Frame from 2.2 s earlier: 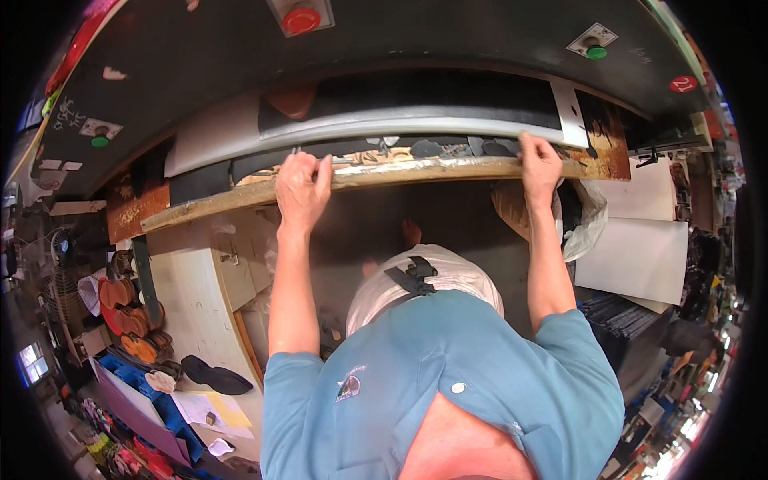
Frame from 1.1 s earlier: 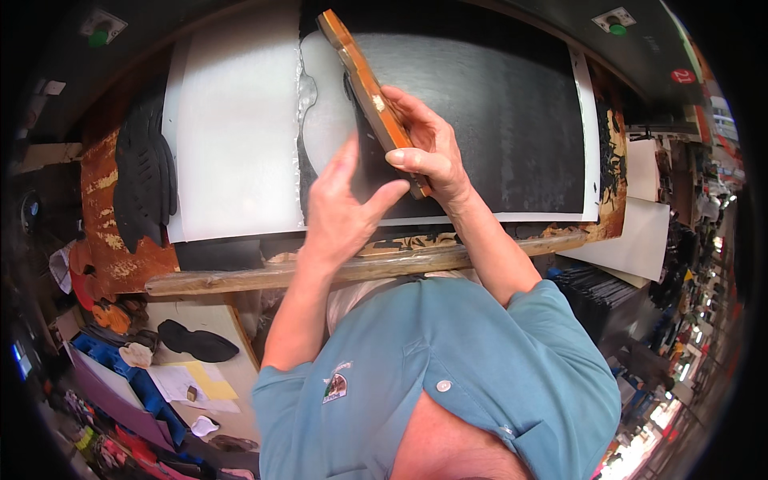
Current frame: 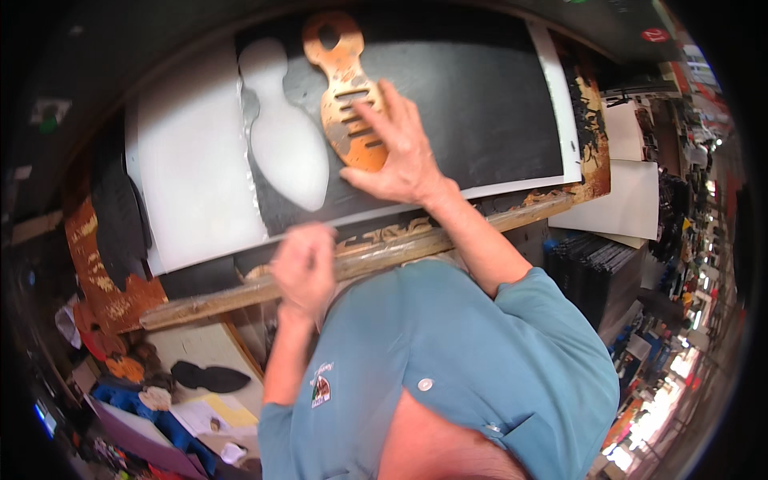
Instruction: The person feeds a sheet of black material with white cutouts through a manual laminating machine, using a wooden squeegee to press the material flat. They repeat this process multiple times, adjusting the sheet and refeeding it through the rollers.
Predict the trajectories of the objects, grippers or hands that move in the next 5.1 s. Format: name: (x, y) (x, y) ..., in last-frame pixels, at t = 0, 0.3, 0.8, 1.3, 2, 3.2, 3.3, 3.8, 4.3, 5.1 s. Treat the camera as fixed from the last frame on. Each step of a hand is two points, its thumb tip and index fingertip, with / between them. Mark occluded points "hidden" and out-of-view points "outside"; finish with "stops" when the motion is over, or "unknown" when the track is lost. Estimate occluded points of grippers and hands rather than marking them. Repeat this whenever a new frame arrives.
orange wooden sole-shaped cutting die: (346, 91) (335, 119) hidden hidden (362, 207) (444, 293) (450, 297) (470, 270) (460, 267) (461, 314)
sliding press tray with white cutting board: (342, 162) (376, 159) (408, 186) (388, 191) (342, 236) (407, 297) (407, 297) (407, 297) (407, 297) (426, 289)
black slotted sole cutout: hidden hidden hidden hidden hidden (347, 300) (267, 312) (156, 335) (166, 334) hidden
left hand: (319, 235)/(320, 230) (347, 237)/(345, 241) (331, 232)/(322, 239) (330, 225)/(317, 236) (372, 283)/(361, 295) (346, 329)/(343, 325) (281, 351)/(281, 344) (157, 365)/(142, 368) (196, 373)/(180, 372) (410, 348)/(407, 354)
right hand: (354, 170)/(356, 105) (346, 162)/(350, 102) (565, 139)/(558, 144) (490, 178)/(492, 182) (498, 213)/(494, 209) (471, 323)/(446, 266) (474, 326)/(448, 268) (468, 309)/(472, 268) (459, 304)/(464, 270) (591, 278)/(587, 274)

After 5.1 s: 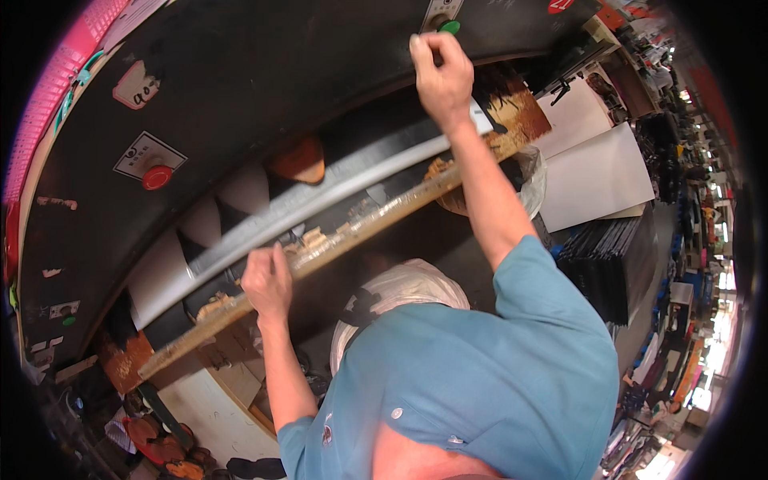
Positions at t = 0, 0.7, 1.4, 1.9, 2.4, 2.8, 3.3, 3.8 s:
orange wooden sole-shaped cutting die: (298, 160) (298, 160) (298, 160) (319, 220) (325, 200) (338, 189) (368, 159) (366, 169)
black material sheet with cutouts: (324, 166) (324, 166) (324, 166) (335, 226) stops
sliding press tray with white cutting board: (318, 210) (322, 202) (272, 234) (323, 268) stops
black slotted sole cutout: hidden hidden hidden hidden (294, 214) (291, 238) (138, 364) (157, 374)
left hand: (277, 247)/(274, 256) (275, 227)/(267, 242) (314, 265)/(307, 278) (313, 278)/(301, 262) (346, 246)/(313, 224) (292, 270)/(285, 263) (141, 385)/(135, 390) (214, 342)/(209, 334)
right hand: (408, 46)/(411, 53) (394, 162)/(401, 165) (422, 168)/(425, 172) (350, 268)/(333, 214) (356, 229)/(335, 183) (365, 211)/(340, 174) (386, 216)/(375, 164) (382, 218)/(376, 170)

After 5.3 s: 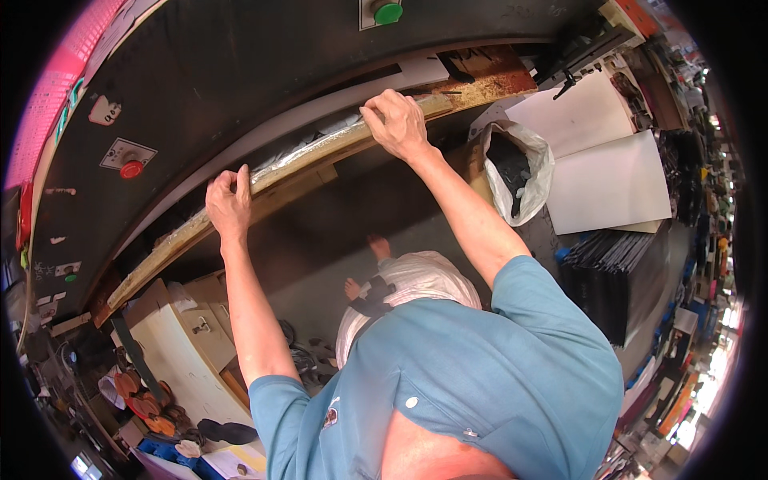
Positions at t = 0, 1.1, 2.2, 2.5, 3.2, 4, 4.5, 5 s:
orange wooden sole-shaped cutting die: hidden (295, 123) (344, 87) (350, 91) (355, 103) hidden hidden (378, 175)
black material sheet with cutouts: hidden (307, 174) (285, 180) stops
sliding press tray with white cutting board: (294, 146) (261, 192) (261, 192) (261, 192) (279, 199) (330, 213) (328, 209) (326, 261)
black slotted sole cutout: hidden hidden (128, 219) (105, 259) (151, 339) stops
left hand: (245, 166)/(238, 181) (285, 161)/(280, 140) (123, 248)/(120, 248) (106, 277)/(99, 284) (312, 239)/(310, 241) (296, 229)/(288, 241) (291, 225)/(282, 237) (324, 281)/(316, 297)
right hand: (367, 108)/(372, 110) (314, 179)/(310, 129) (355, 130)/(360, 92) (362, 143)/(358, 102) (360, 148)/(373, 104) (402, 184)/(407, 187) (392, 184)/(398, 185) (424, 233)/(426, 234)

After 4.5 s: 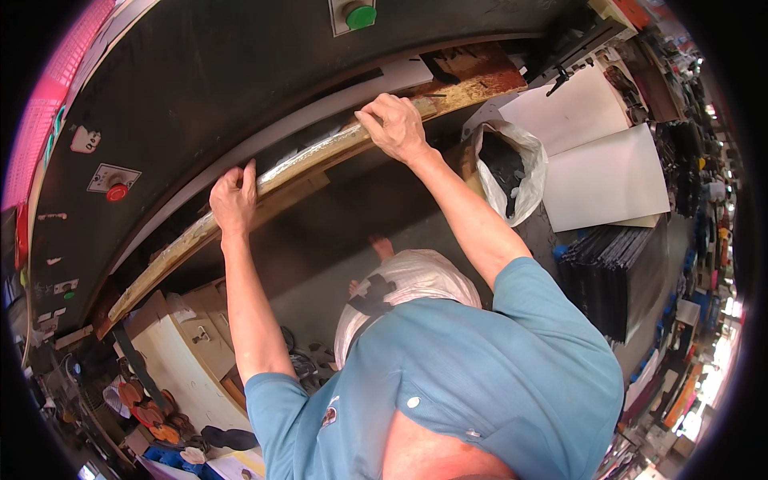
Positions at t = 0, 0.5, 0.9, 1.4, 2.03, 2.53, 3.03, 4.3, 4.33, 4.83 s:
orange wooden sole-shaped cutting die: hidden (343, 104) (339, 133) (350, 126) (438, 102) (501, 67) (424, 111) (379, 129) (374, 128) (345, 141)
black material sheet with cutouts: (267, 146) (267, 146) (267, 146) (274, 199) (253, 206) (256, 200) (259, 198) (251, 189) stops
sliding press tray with white cutting board: (294, 150) (289, 202) (273, 236) (261, 224) stops
black slotted sole cutout: hidden hidden hidden hidden (434, 105) (478, 69) (405, 110) (344, 118) (332, 118) (238, 183)
left hand: (251, 163)/(243, 179) (284, 226)/(276, 244) (305, 270)/(300, 276) (321, 163)/(309, 139) (313, 163)/(303, 140) (311, 161)/(303, 139) (310, 159)/(304, 139) (410, 199)/(355, 141) (430, 208)/(368, 144) (235, 218)/(242, 218)
right hand: (360, 114)/(367, 116) (397, 168)/(401, 171) (344, 187)/(361, 132) (368, 162)/(367, 121) (492, 123)/(434, 94) (563, 103)/(466, 54) (426, 111)/(410, 113) (390, 154)/(386, 115) (389, 155)/(381, 118) (358, 170)/(350, 130)

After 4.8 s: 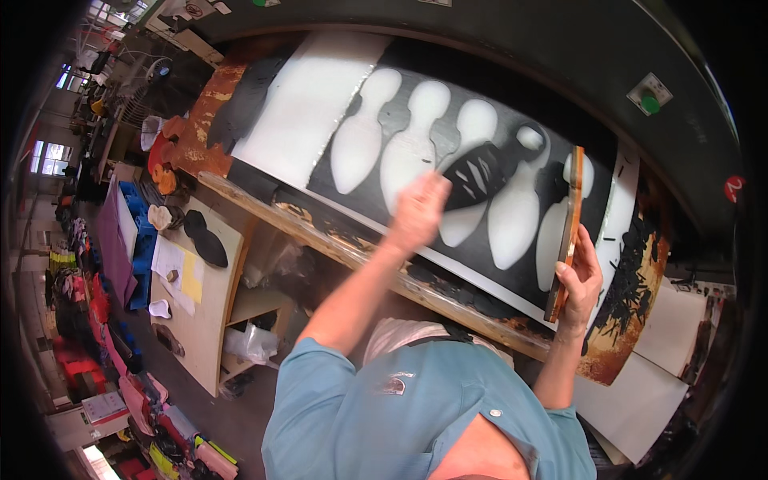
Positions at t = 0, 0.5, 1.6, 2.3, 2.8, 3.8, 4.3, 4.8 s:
orange wooden sole-shaped cutting die: (569, 233) (571, 213) (583, 249) (557, 214) (557, 211) (577, 238) (547, 228) (601, 267)
black material sheet with cutouts: (462, 174) (462, 174) (462, 198) (462, 215) (471, 217) (463, 193) (456, 193) (464, 199)
black slotted sole cutout: (486, 168) (246, 87) (251, 102) stops
left hand: (445, 183)/(444, 187) (247, 106)/(230, 96) (426, 318)/(429, 303) (416, 346)/(418, 335) (390, 257)/(381, 260) (344, 148)/(346, 131) (339, 148)/(345, 133) (346, 149)/(351, 142)
right hand: (560, 266)/(575, 227) (543, 261)/(573, 228) (569, 270)/(595, 239) (531, 250)/(556, 218) (529, 250)/(557, 220) (610, 300)/(595, 226) (599, 282)/(554, 215) (623, 329)/(615, 255)

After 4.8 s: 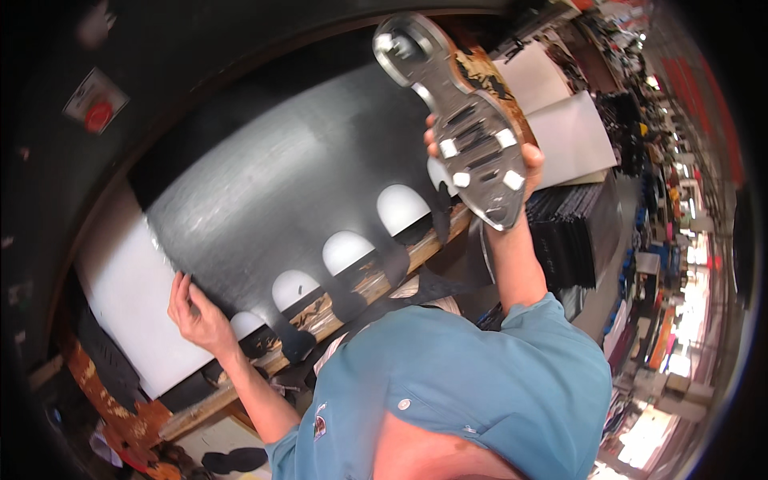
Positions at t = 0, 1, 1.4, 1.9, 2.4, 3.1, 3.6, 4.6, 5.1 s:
orange wooden sole-shaped cutting die: (462, 120) (521, 91) (442, 112) (427, 119) (434, 108) (188, 216) (184, 220) hidden hidden
black material sheet with cutouts: (300, 198) (324, 176) (325, 177) (363, 171) (295, 202) (240, 225) (237, 223) (365, 342) (365, 342)
sliding press tray with white cutting board: (282, 222) (282, 222) (282, 222) (282, 222) (282, 222) (282, 222) (282, 222) (299, 223) (297, 227)
left hand: (191, 287)/(186, 277) (179, 294)/(174, 283) (178, 294)/(173, 284) (175, 293)/(168, 284) (187, 289)/(176, 277) (190, 286)/(185, 276) (190, 285)/(186, 276) (264, 310)/(255, 317) (267, 308)/(263, 314)
right hand: (535, 144)/(459, 98) (560, 113)/(519, 72) (442, 115)/(445, 103) (457, 126)/(457, 119) (424, 143)/(436, 106) (220, 275)/(197, 227) (210, 280)/(187, 234) (437, 156)/(435, 161) (395, 204)/(406, 206)

